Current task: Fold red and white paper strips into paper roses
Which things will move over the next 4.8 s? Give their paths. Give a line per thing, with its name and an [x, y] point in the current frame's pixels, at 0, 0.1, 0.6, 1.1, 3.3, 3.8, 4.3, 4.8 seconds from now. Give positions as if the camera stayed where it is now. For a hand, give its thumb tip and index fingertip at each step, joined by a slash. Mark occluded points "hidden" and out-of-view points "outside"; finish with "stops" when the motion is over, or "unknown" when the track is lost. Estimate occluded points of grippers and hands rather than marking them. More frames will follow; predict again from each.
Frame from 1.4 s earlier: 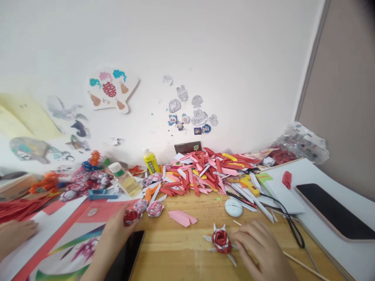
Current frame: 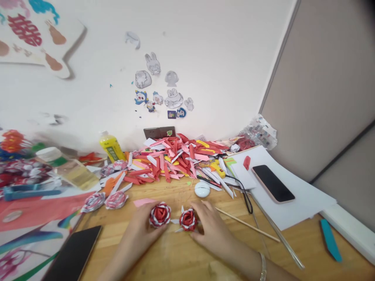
red and white paper rose with loose strip ends: [188, 219] [189, 218] [192, 213] [192, 211] [195, 202] [190, 204] [191, 202] [182, 211]
finished red and white paper rose: [160, 215] [160, 215] [163, 218] [155, 213] [92, 214] stops
left hand: [164, 221]/[162, 204] [164, 223]/[163, 206] [166, 228]/[167, 207] [159, 221]/[158, 205] unknown
right hand: [193, 232]/[187, 206] [195, 228]/[187, 206] [200, 221]/[190, 203] [201, 220]/[192, 203] [198, 209]/[194, 192] [197, 209]/[196, 192] [199, 208]/[195, 197] [195, 213]/[187, 203]

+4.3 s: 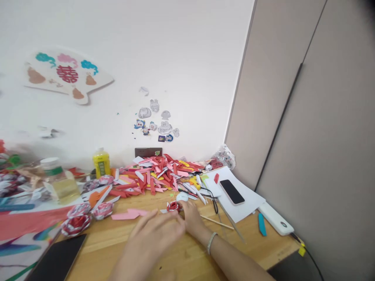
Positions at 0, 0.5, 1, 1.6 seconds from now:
red and white paper rose with loose strip ends: [173, 207] [165, 215] [166, 210] [165, 209]
left hand: [164, 234]/[165, 220] [167, 221]/[169, 210] [167, 215]/[165, 203] [158, 204]/[159, 204]
right hand: [179, 213]/[176, 203] [176, 218]/[170, 209] [176, 208]/[174, 211] [174, 206]/[172, 212]

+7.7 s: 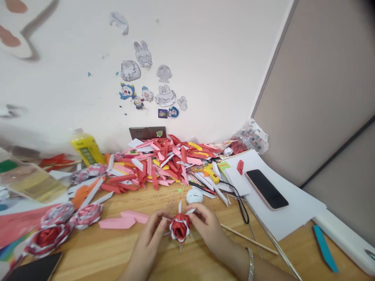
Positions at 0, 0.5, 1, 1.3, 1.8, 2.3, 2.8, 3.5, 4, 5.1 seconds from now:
red and white paper rose with loose strip ends: [180, 227] [181, 235] [176, 229] [177, 229] [182, 238] [182, 241] [183, 243] [183, 245] [182, 241] [181, 238]
thin wooden stick: [246, 238] [246, 238] [246, 238] [226, 222] [219, 224] [221, 227] [220, 227] [221, 230] [219, 225] [217, 230]
left hand: [169, 219]/[171, 220] [182, 248]/[185, 215] [181, 238]/[178, 216] [182, 240]/[179, 217] [185, 243]/[183, 223] [185, 245]/[185, 226] [184, 244]/[184, 226] [183, 246]/[184, 228] [182, 243]/[183, 226] [179, 236]/[181, 223]
right hand: [188, 214]/[184, 211] [187, 219]/[182, 214] [204, 215]/[200, 211] [203, 210]/[199, 217] [188, 227]/[187, 230] [188, 225]/[187, 232] [189, 230]/[188, 237] [187, 227]/[188, 236] [187, 227]/[188, 228] [188, 231]/[184, 232]

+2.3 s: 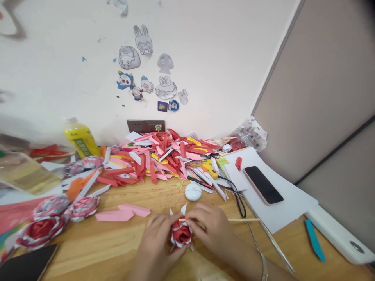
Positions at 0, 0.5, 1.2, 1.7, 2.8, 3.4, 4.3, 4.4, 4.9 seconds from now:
left hand: [184, 237]/[184, 219] [183, 237]/[183, 219] [181, 238]/[183, 221] [181, 235]/[183, 219] [177, 229]/[180, 217] stops

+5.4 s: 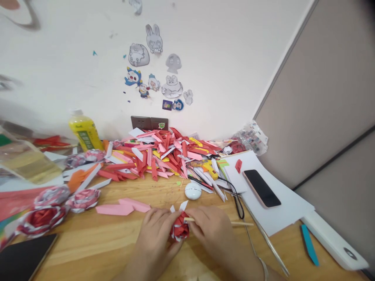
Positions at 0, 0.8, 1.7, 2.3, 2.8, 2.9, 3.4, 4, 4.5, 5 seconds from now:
red and white paper rose with loose strip ends: [180, 227] [181, 219] [179, 228] [179, 229] [180, 230] [180, 229] stops
thin wooden stick: [219, 222] [222, 221] [218, 219] [222, 217] [224, 229] [224, 228] [224, 225] [224, 228] [225, 229] [222, 222]
left hand: [178, 227]/[183, 215] [176, 227]/[178, 207] [178, 226]/[179, 216] [179, 223]/[180, 216] [182, 224]/[181, 216] stops
right hand: [190, 216]/[185, 217] [201, 207]/[194, 200] [185, 221]/[182, 221] [188, 218]/[186, 220] [189, 220]/[184, 222] [188, 221]/[186, 222] [188, 218]/[189, 225] [190, 220]/[190, 228] [187, 219]/[188, 224] [190, 219]/[188, 222]

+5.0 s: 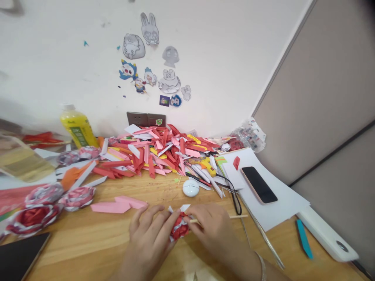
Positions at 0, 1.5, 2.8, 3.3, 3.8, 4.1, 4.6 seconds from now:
left hand: [177, 224]/[180, 214] [178, 224]/[179, 213] [176, 220]/[177, 209] [173, 221]/[180, 207] [175, 223]/[180, 207] [174, 223]/[179, 207] [173, 220]/[175, 204]
right hand: [187, 216]/[186, 219] [188, 219]/[184, 218] [187, 224]/[180, 212] [185, 228]/[178, 216] [187, 228]/[179, 215] [187, 231]/[179, 223] [185, 229]/[178, 218]

